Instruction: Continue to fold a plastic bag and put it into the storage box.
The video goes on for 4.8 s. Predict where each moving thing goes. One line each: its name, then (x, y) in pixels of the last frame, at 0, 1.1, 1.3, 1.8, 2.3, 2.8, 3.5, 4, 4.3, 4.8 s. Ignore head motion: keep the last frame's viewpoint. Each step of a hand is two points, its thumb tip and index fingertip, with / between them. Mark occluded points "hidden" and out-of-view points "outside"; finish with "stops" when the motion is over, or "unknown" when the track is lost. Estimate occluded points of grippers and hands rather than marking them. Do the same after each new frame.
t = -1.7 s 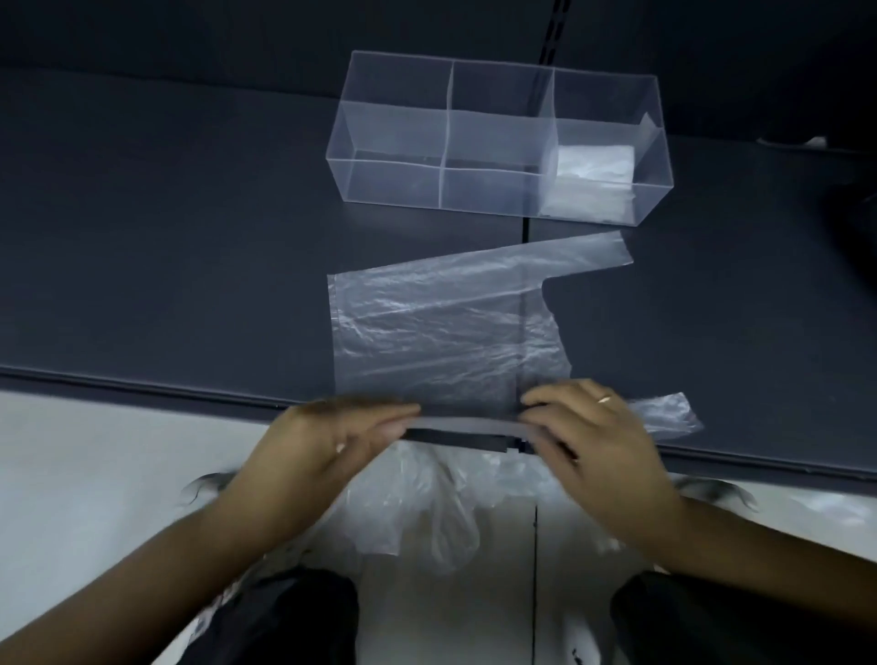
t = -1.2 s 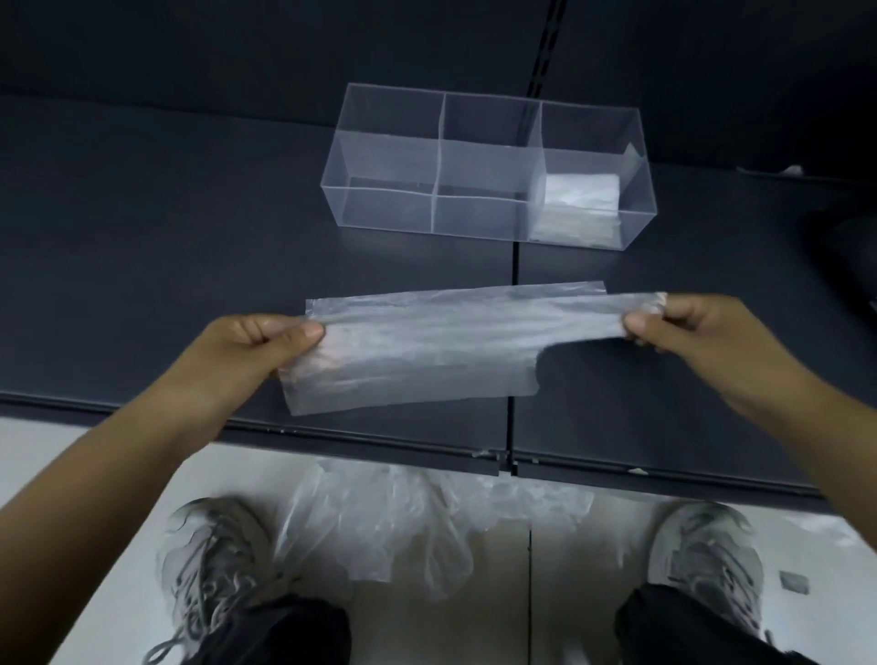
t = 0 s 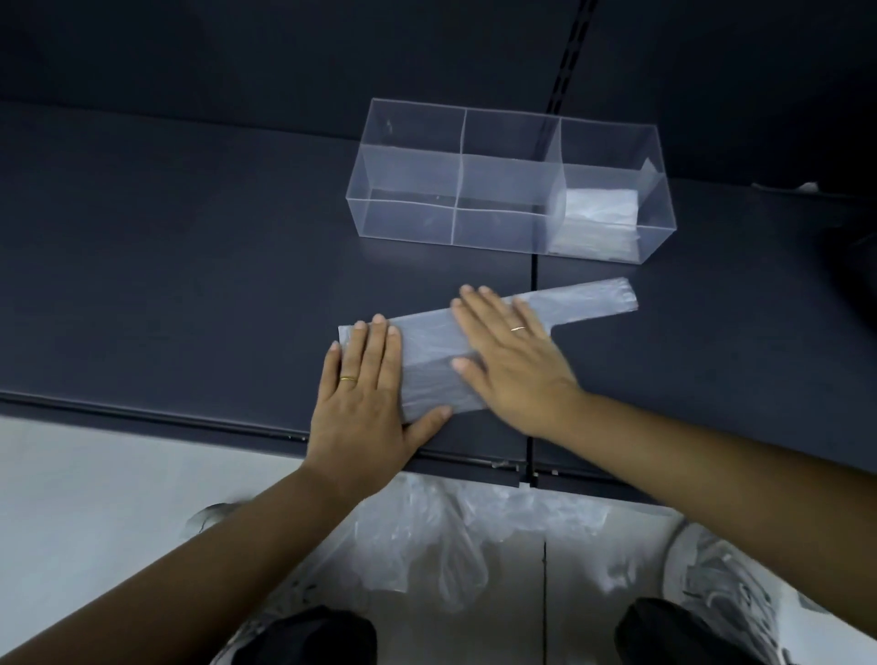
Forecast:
translucent plastic bag: (445, 357) (485, 382) (478, 387) (480, 369) (494, 360) (498, 357) (534, 384) (474, 389) (475, 400) (466, 389)
left hand: (445, 402)/(392, 330) (428, 419)/(434, 402) (431, 431)/(436, 419) (368, 386)/(374, 398) (478, 445)/(447, 360) (455, 420)/(438, 357) (576, 385)/(606, 374) (466, 334)/(506, 344) (430, 311)/(453, 320) (499, 474)/(494, 408)
right hand: (455, 354)/(459, 295) (575, 421)/(585, 435) (545, 482)/(536, 372) (555, 356)/(558, 362) (562, 345)/(566, 343) (638, 356)/(648, 358) (650, 298)/(613, 319) (505, 417)/(496, 394) (517, 425)/(521, 410) (523, 412)/(522, 405)

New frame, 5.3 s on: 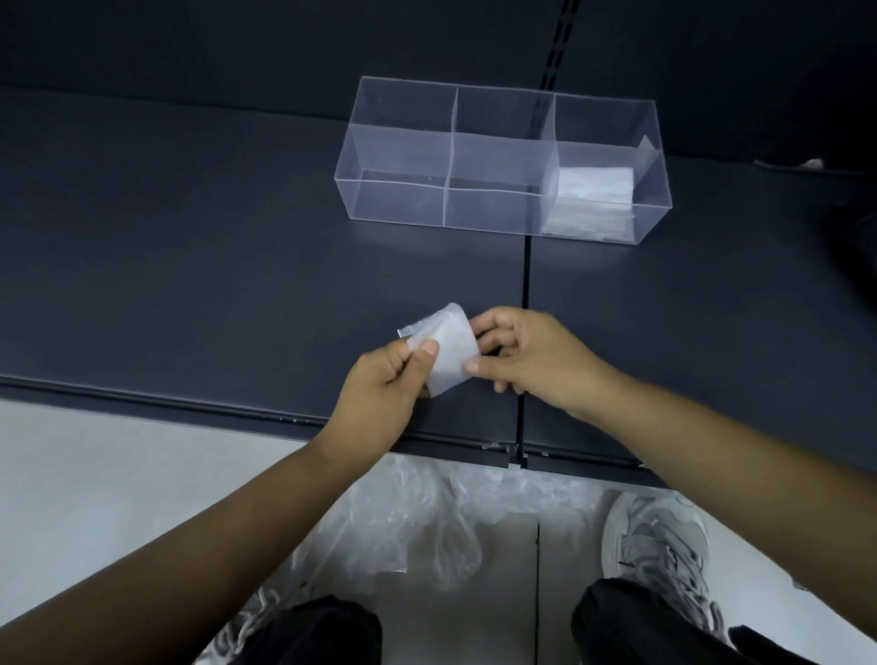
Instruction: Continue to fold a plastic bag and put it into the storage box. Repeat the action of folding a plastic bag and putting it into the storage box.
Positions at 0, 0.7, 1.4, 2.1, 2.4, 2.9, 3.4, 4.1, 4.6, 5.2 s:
translucent plastic bag: (445, 348) (441, 349) (452, 362) (595, 169) (592, 195) (568, 183) (595, 187) stops
translucent plastic bag: hidden hidden hidden hidden hidden hidden hidden (512, 494) (553, 384) (505, 365)
left hand: (428, 341)/(449, 354) (446, 372)/(411, 313) (466, 376)/(386, 287) (462, 303)/(463, 302) (464, 352)/(468, 346) (452, 367)/(461, 365) (420, 396)/(416, 343) (461, 384)/(495, 368) (468, 373)/(470, 390) (504, 379)/(494, 278)
right hand: (463, 368)/(459, 341) (464, 351)/(473, 335) (467, 356)/(467, 322) (615, 170)/(635, 179) (626, 196)/(660, 177) (552, 188)/(554, 221) (475, 436)/(473, 441) (491, 410)/(490, 429) (656, 247)/(656, 250) (492, 380)/(497, 328)

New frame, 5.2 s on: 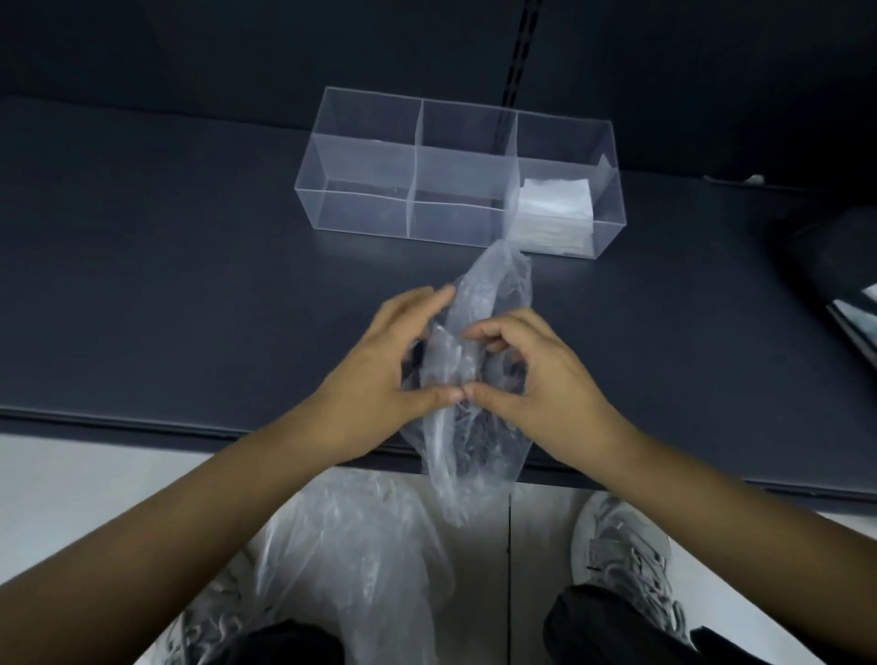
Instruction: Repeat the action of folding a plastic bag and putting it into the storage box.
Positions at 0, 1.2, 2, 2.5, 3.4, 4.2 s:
translucent plastic bag: (469, 377) (456, 382) (377, 362) (385, 349) (396, 288) (415, 302)
left hand: (468, 391)/(456, 290) (469, 245)/(474, 271) (290, 261)/(301, 289) (275, 257)/(287, 285) (394, 346)/(399, 348) (296, 298)/(302, 308)
right hand: (457, 392)/(461, 339) (499, 286)/(535, 282) (529, 373)/(528, 325) (604, 278)/(603, 263) (425, 416)/(467, 298) (577, 343)/(589, 356)

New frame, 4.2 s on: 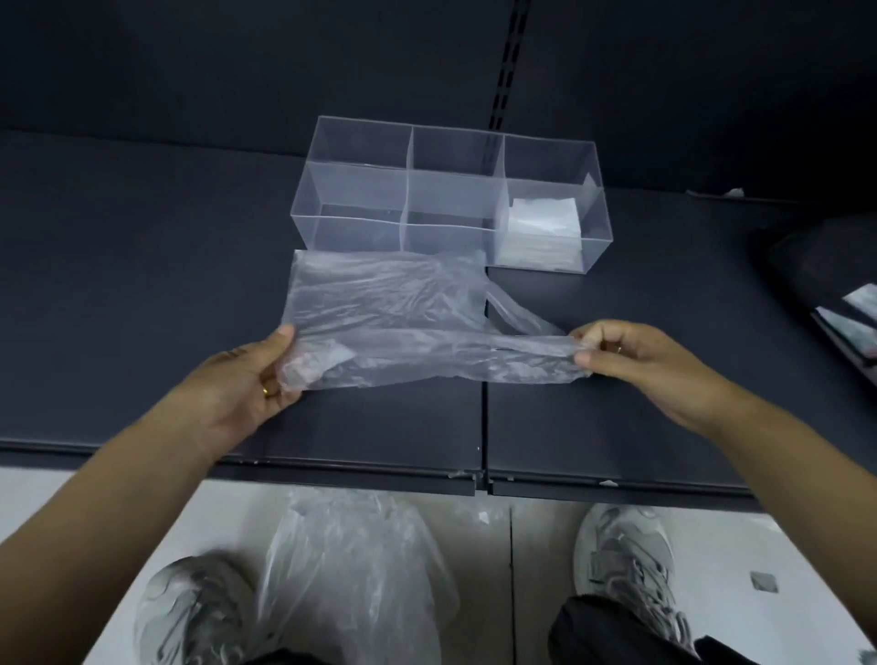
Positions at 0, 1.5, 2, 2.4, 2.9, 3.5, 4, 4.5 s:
translucent plastic bag: (411, 322) (465, 383) (475, 382) (467, 383) (434, 390) (438, 365) (443, 364) (435, 381)
left hand: (295, 322)/(301, 331) (402, 368)/(406, 335) (408, 398)/(371, 326) (400, 504)/(415, 448) (336, 455)/(358, 453) (349, 320)/(334, 349) (415, 392)/(383, 326) (419, 428)/(354, 355)
right hand: (570, 358)/(583, 370) (524, 350)/(509, 308) (596, 339)/(627, 302) (396, 528)/(398, 416) (566, 458)/(552, 461) (591, 328)/(596, 343) (600, 313)/(612, 303) (477, 374)/(488, 311)

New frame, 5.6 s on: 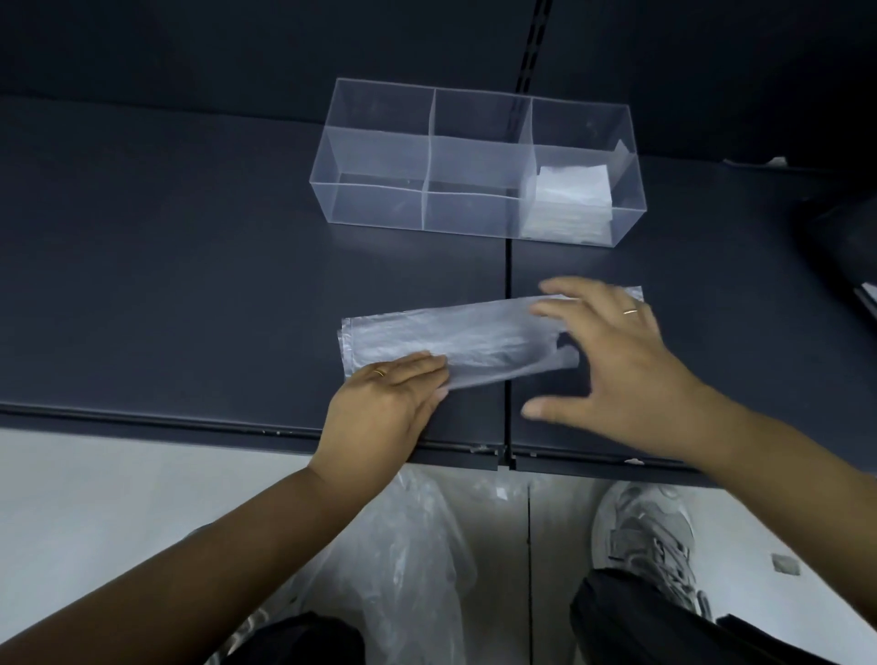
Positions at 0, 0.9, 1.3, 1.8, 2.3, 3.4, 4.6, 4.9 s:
translucent plastic bag: (466, 343) (470, 331) (462, 331) (477, 327) (511, 369) (449, 374) (447, 353) (439, 351)
left hand: (436, 392)/(441, 370) (464, 401)/(426, 323) (461, 412)/(423, 338) (458, 405)/(427, 335) (553, 462)/(534, 339) (375, 273)/(384, 260) (437, 356)/(435, 320) (449, 383)/(413, 318)
right hand: (521, 408)/(521, 321) (536, 321)/(542, 323) (457, 380)/(459, 307) (610, 302)/(613, 299) (629, 429)/(628, 411) (501, 399)/(507, 390) (462, 347)/(461, 351) (449, 366)/(469, 364)

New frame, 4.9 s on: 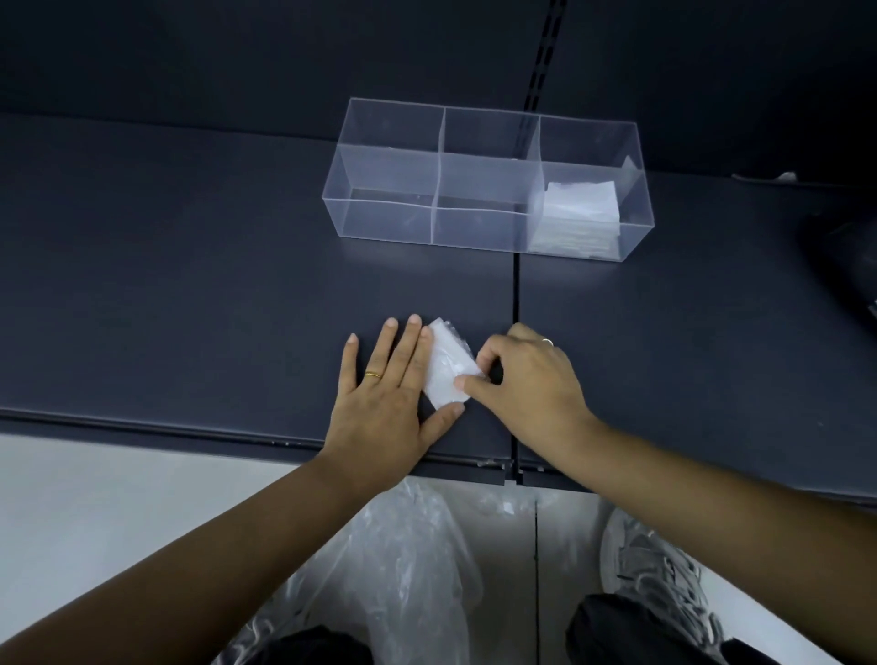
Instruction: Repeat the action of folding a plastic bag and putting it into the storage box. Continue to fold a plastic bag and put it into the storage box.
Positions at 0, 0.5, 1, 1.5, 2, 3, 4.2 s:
translucent plastic bag: (447, 365) (461, 384) (589, 201) (567, 197) (584, 199) stops
translucent plastic bag: (400, 576) (400, 576) (400, 576) (400, 576) (400, 576) (534, 390) (470, 377)
left hand: (457, 397)/(422, 331) (503, 406)/(448, 278) (457, 348)/(457, 360) (440, 403)/(434, 380) (395, 403)/(377, 345) (408, 333)/(423, 344) (427, 310)/(467, 327)
right hand: (457, 379)/(477, 377) (477, 377)/(477, 365) (607, 188)/(618, 169) (563, 202)/(564, 206) (428, 469)/(447, 464) (595, 260)/(584, 291) (515, 358)/(526, 362)

